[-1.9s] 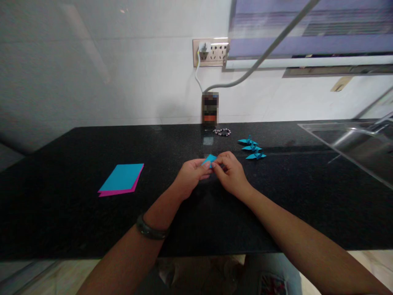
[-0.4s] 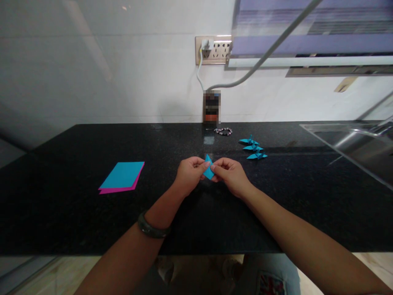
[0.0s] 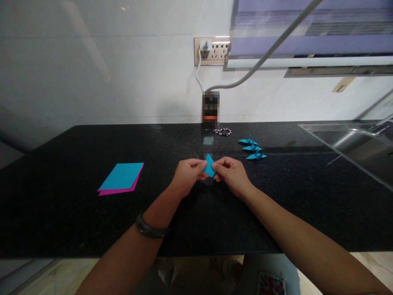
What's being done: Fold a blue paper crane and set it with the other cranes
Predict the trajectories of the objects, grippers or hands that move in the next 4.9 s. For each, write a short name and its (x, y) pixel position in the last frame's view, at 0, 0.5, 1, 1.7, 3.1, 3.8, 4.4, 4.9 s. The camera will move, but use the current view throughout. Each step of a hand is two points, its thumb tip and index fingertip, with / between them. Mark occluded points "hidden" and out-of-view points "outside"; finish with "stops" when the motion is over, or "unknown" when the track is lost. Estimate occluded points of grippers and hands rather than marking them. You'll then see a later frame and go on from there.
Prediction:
small folded blue origami paper: (209, 166) (209, 168) (210, 171) (212, 179) (211, 174) (209, 164) (211, 166) (213, 170)
left hand: (208, 163)/(208, 165) (211, 166)/(207, 167) (211, 167)/(208, 169) (214, 174)/(212, 177) (215, 172)/(210, 177) (207, 160)/(210, 163) (210, 165)/(208, 163) (212, 168)/(208, 163)
right hand: (213, 164)/(215, 167) (212, 165)/(215, 169) (212, 166)/(212, 167) (213, 164)/(216, 174) (213, 163)/(216, 170) (218, 164)/(213, 157) (214, 166)/(213, 163) (215, 166)/(214, 163)

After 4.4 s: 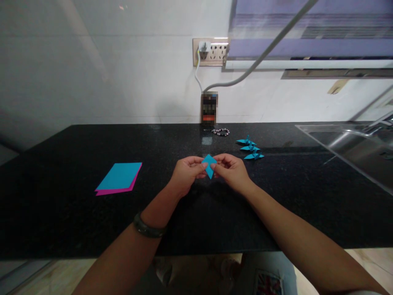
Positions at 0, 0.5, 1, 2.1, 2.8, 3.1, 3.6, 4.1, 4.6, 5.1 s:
left hand: (209, 165)/(206, 163) (210, 167)/(206, 163) (207, 161)/(208, 161) (211, 166)/(210, 164) (208, 163)/(208, 165) (210, 164)/(208, 165) (205, 157)/(209, 164) (208, 161)/(208, 164) (212, 166)/(211, 161) (208, 163)/(206, 160)
right hand: (212, 165)/(212, 162) (214, 166)/(213, 163) (217, 164)/(213, 164) (212, 167)/(212, 167) (210, 165)/(210, 168) (208, 170)/(211, 171) (215, 161)/(214, 171) (218, 158)/(212, 163) (210, 170)/(209, 165) (212, 164)/(215, 164)

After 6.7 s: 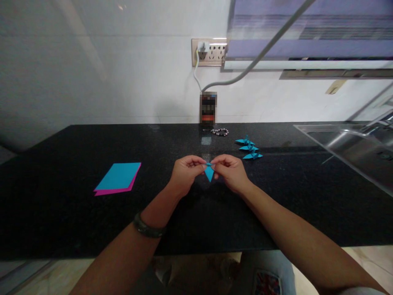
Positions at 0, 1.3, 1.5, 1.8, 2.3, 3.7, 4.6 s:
small folded blue origami paper: (209, 171) (208, 170) (208, 172) (207, 171) (205, 169) (210, 165) (203, 166)
left hand: (207, 166)/(205, 163) (207, 165)/(207, 166) (208, 166)/(207, 167) (208, 165)/(206, 165) (204, 162)/(203, 164) (209, 167)/(208, 166) (202, 158)/(204, 162)
right hand: (213, 166)/(212, 164) (211, 165)/(210, 167) (210, 166)/(209, 168) (210, 166)/(208, 169) (209, 164)/(209, 167) (214, 159)/(211, 152) (206, 171)/(207, 161)

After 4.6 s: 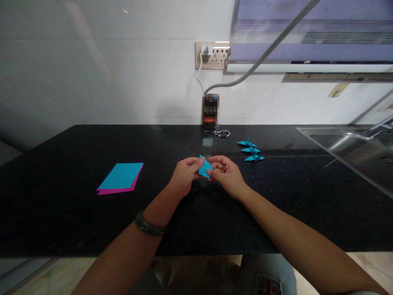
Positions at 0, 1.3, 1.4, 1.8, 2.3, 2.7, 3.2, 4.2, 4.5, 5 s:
left hand: (205, 159)/(206, 164) (210, 167)/(209, 158) (214, 174)/(211, 155) (209, 165)/(211, 161) (206, 161)/(206, 163) (207, 162)/(207, 166) (206, 162)/(206, 166) (207, 162)/(207, 166) stops
right hand: (208, 172)/(210, 162) (213, 166)/(211, 166) (215, 164)/(213, 165) (215, 163)/(214, 164) (215, 163)/(212, 166) (214, 164)/(212, 169) (215, 163)/(212, 169) (217, 164)/(212, 165) (216, 166)/(212, 163) (218, 168)/(211, 167)

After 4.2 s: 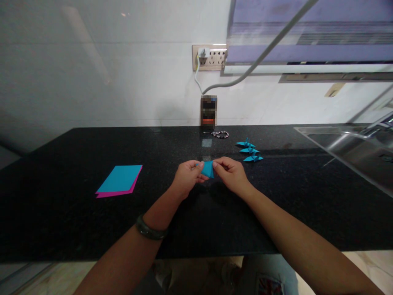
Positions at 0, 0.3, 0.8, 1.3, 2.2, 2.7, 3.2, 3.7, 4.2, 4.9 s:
small folded blue origami paper: (208, 170) (208, 170) (209, 172) (208, 170) (213, 168) (214, 167) (213, 166) (209, 169) (214, 164) (216, 169)
left hand: (205, 164)/(206, 167) (205, 164)/(206, 168) (207, 166)/(208, 169) (206, 163)/(207, 169) (211, 173)/(212, 173) (213, 173)/(213, 174) (212, 172)/(212, 171) (211, 170)/(208, 167) (209, 170)/(209, 166) (209, 168)/(210, 165)
right hand: (215, 165)/(211, 167) (215, 167)/(211, 164) (217, 169)/(210, 168) (215, 168)/(209, 165) (217, 165)/(213, 159) (212, 171)/(211, 158) (212, 168)/(212, 166) (208, 174)/(209, 167) (212, 165)/(210, 166) (213, 169)/(212, 164)

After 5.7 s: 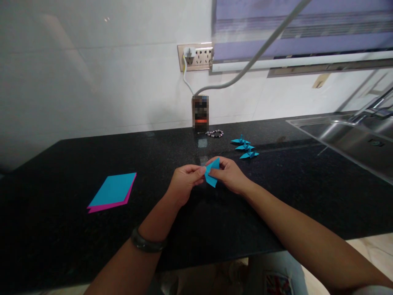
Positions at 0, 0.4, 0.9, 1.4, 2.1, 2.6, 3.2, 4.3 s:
small folded blue origami paper: (212, 173) (210, 171) (209, 171) (212, 169) (206, 169) (204, 171) (203, 170) (204, 173)

